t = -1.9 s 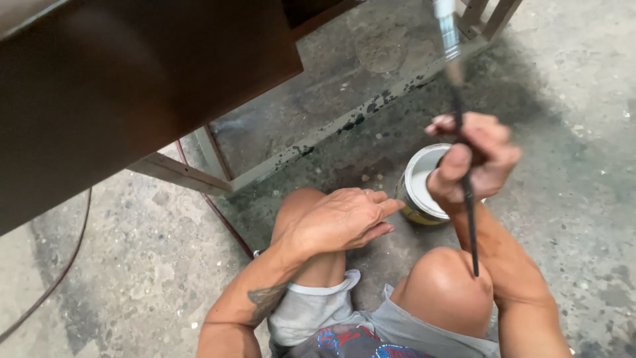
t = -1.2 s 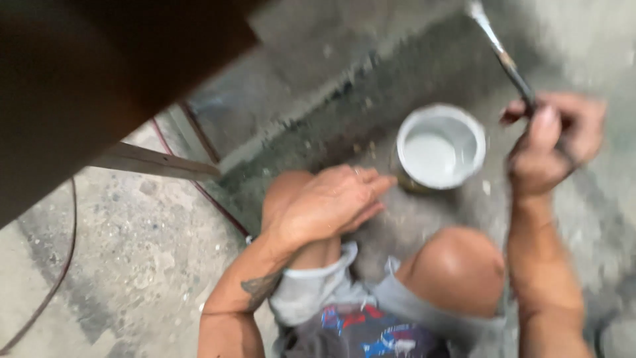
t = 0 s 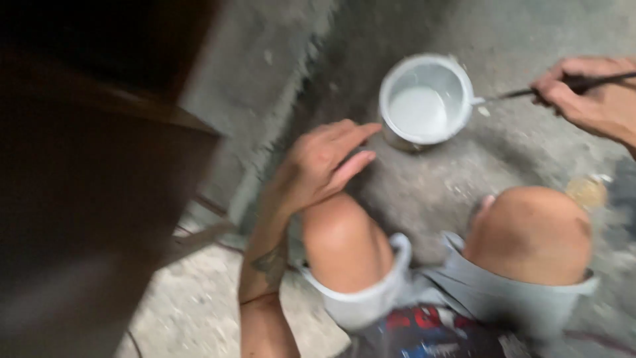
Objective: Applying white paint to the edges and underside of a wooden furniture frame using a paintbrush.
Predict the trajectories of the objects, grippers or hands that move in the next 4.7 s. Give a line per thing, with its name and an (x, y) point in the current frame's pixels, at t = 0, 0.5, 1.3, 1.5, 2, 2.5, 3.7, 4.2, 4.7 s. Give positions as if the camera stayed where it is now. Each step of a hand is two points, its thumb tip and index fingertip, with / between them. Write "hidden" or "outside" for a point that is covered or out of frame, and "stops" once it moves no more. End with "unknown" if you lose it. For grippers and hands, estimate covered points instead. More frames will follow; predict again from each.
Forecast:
long black-handled paintbrush: (566, 84) (565, 41) (495, 15) outside (469, 72) (395, 113) (524, 31) outside (412, 85)
left hand: (372, 156)/(381, 128) (355, 81)/(362, 71) (318, 125)/(318, 122) (317, 139)/(314, 135) (309, 137)/(312, 132) (335, 127)/(335, 125) (323, 77)/(316, 89) (283, 133)/(288, 129) (276, 144)/(282, 145)
right hand: (537, 77)/(537, 92) (596, 4)/(574, 48) outside/(492, 14) outside (463, 76)/(448, 57) (405, 125)/(386, 102) (539, 2)/(545, 24) outside (425, 94)/(408, 79)

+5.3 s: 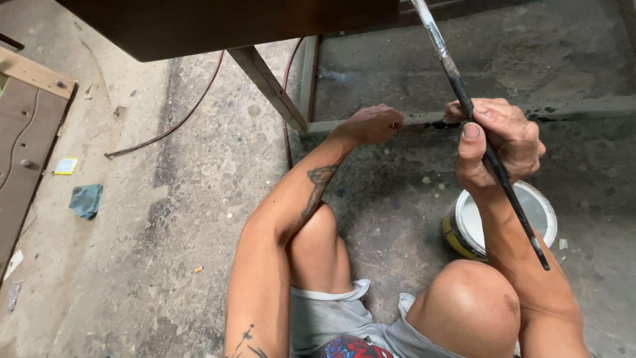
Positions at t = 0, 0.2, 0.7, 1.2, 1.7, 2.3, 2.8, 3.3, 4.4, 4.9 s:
long black-handled paintbrush: (472, 117) (471, 116) (477, 120) (467, 116) (502, 115) (525, 113) (468, 114) (531, 126) (568, 51) (625, 38)
left hand: (388, 128)/(391, 136) (388, 128)/(392, 135) (390, 127)/(390, 135) (387, 129)/(388, 134) (387, 129)/(390, 136) (389, 129)/(390, 136) (390, 129)/(392, 137) (392, 130)/(392, 137) (416, 135)/(420, 138) (412, 134)/(413, 134)
right hand: (471, 126)/(481, 117) (469, 120)/(479, 112) (477, 134)/(489, 124) (469, 127)/(478, 118) (503, 124)/(519, 117) (524, 123)/(544, 119) (472, 127)/(483, 118) (529, 139)/(545, 134) (579, 50)/(592, 38) (634, 33)/(633, 24)

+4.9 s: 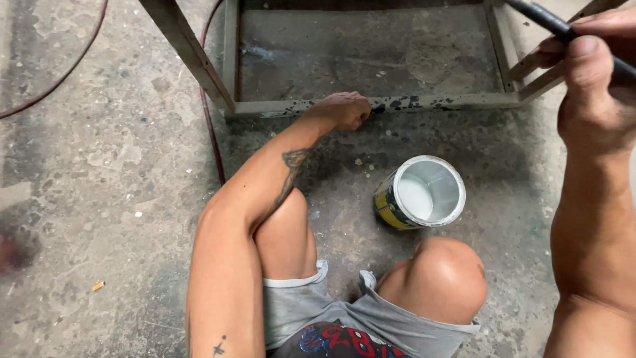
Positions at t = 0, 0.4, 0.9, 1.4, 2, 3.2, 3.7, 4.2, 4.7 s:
long black-handled paintbrush: (574, 38) (622, 38) (632, 37) (585, 13) outside (477, 82) (485, 82) (515, 93) (556, 102)
left hand: (353, 118)/(354, 119) (355, 121)/(361, 121) (362, 120)/(368, 121) (364, 120)/(370, 120) (367, 122)/(374, 117) (352, 122)/(357, 124) (353, 120)/(359, 123) (355, 124)/(360, 125) (355, 124)/(361, 128)
right hand: (586, 34)/(578, 27) outside/(630, 36) outside (603, 20)/(597, 3) outside (483, 83)/(481, 78) (493, 84)/(490, 78) (521, 92)/(523, 89) (565, 103)/(565, 98)

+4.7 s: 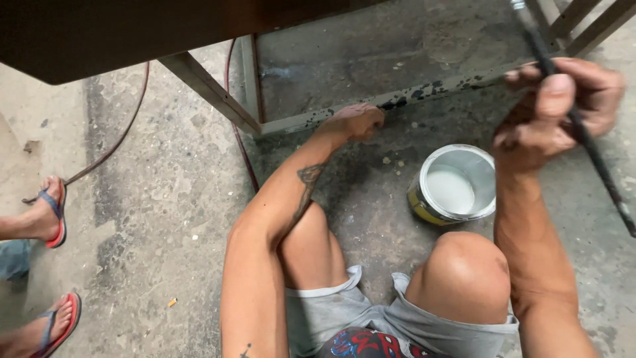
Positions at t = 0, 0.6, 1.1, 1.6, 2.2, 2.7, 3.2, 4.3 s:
long black-handled paintbrush: (553, 78) (606, 90) (593, 144) (555, 202) (487, 186) (567, 226) (543, 213) (499, 98)
left hand: (367, 127)/(375, 129) (372, 131)/(377, 131) (375, 128)/(384, 124) (386, 127)/(385, 130) (395, 127)/(395, 125) (385, 107)/(387, 111) (380, 103)/(382, 101) (368, 118)/(368, 120)
right hand: (560, 79)/(566, 70) (617, 88)/(615, 81) (597, 133)/(604, 136) (513, 179)/(510, 175) (468, 181)/(472, 185) (550, 222)/(536, 217) (550, 203)/(536, 212) (503, 117)/(520, 100)

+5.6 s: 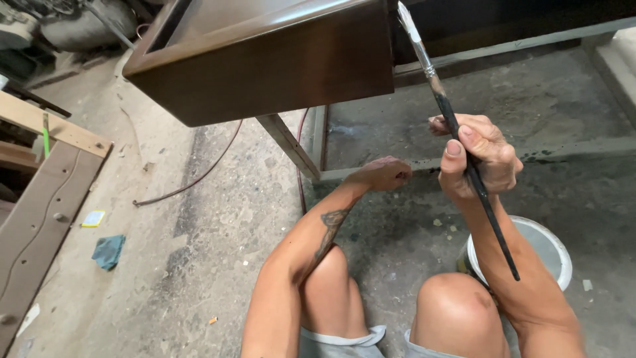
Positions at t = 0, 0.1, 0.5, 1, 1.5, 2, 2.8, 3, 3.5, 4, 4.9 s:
long black-handled paintbrush: (455, 131) (455, 129) (450, 122) (451, 118) (455, 112) (494, 116) (493, 139) (465, 125) (455, 118) (480, 112) (585, 110)
right hand: (454, 146)/(466, 137) (454, 143)/(465, 134) (446, 132)/(453, 121) (449, 133)/(456, 121) (453, 130)/(460, 118) (495, 125)/(506, 123) (496, 158)/(505, 154) (464, 140)/(475, 134) (443, 125)/(455, 115) (465, 119)/(479, 109) (576, 111)/(594, 107)

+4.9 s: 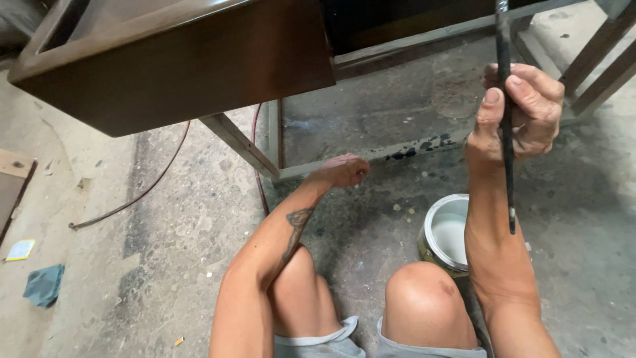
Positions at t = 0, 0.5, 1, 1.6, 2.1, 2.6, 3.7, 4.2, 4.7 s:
long black-handled paintbrush: (505, 89) (555, 82) (516, 91) (412, 108) (420, 111) (466, 124) (517, 248) (627, 304) outside
right hand: (498, 91)/(512, 85) (550, 81)/(565, 75) (506, 94)/(514, 93) (398, 115)/(411, 106) (408, 119)/(421, 110) (467, 135)/(483, 127) (496, 249)/(491, 246) (577, 281)/(577, 296) (608, 296)/(591, 304)

